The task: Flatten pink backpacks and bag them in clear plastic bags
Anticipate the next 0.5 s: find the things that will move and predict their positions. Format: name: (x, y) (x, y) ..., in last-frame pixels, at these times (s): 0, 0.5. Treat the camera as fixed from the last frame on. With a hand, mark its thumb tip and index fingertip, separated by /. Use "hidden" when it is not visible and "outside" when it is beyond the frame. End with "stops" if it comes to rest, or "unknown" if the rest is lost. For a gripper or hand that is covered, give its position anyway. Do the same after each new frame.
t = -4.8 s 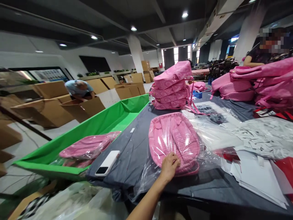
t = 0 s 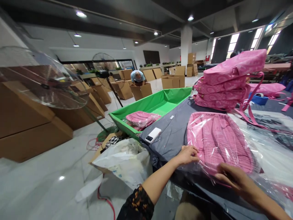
right hand: (216, 175)/(222, 182) (206, 157)/(210, 157)

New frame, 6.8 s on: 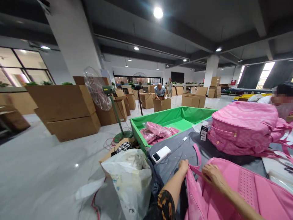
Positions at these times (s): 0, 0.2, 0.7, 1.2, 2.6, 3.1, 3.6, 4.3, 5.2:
pink backpack: (238, 193) (237, 191) outside outside outside outside (248, 215) outside (240, 217)
left hand: (191, 156)/(190, 159) (189, 152)/(189, 160) (215, 151)/(211, 150) (245, 176)/(246, 161) outside outside unknown
right hand: (201, 171)/(204, 177) (203, 167)/(201, 170) (218, 187)/(215, 187) outside outside outside (262, 185)/(260, 173) outside/(272, 208) (247, 183)/(244, 181)

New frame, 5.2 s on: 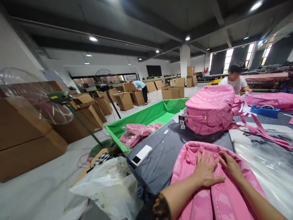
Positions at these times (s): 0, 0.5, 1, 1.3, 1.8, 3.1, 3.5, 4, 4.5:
pink backpack: (213, 186) (216, 186) (217, 187) (213, 186) (219, 193) (214, 191) outside (223, 203) (216, 183)
left hand: (223, 178)/(217, 156) (225, 182)/(217, 162) (222, 174)/(217, 159) (220, 173)/(216, 160) (215, 162)/(213, 153) (211, 182)/(211, 172) outside/(224, 211) (233, 198)/(227, 175) (222, 197)/(222, 176)
right hand: (216, 157)/(215, 156) (234, 159)/(226, 152) (204, 145)/(201, 140) (190, 145)/(191, 142) (202, 169)/(198, 161) outside (227, 219)/(217, 200) (251, 177)/(242, 171) unknown

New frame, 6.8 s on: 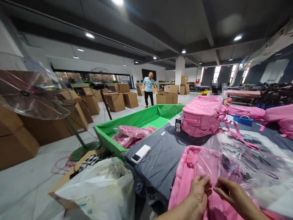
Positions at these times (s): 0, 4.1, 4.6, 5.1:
pink backpack: (204, 186) hidden hidden (207, 169)
clear plastic bag: (238, 171) hidden hidden (209, 189)

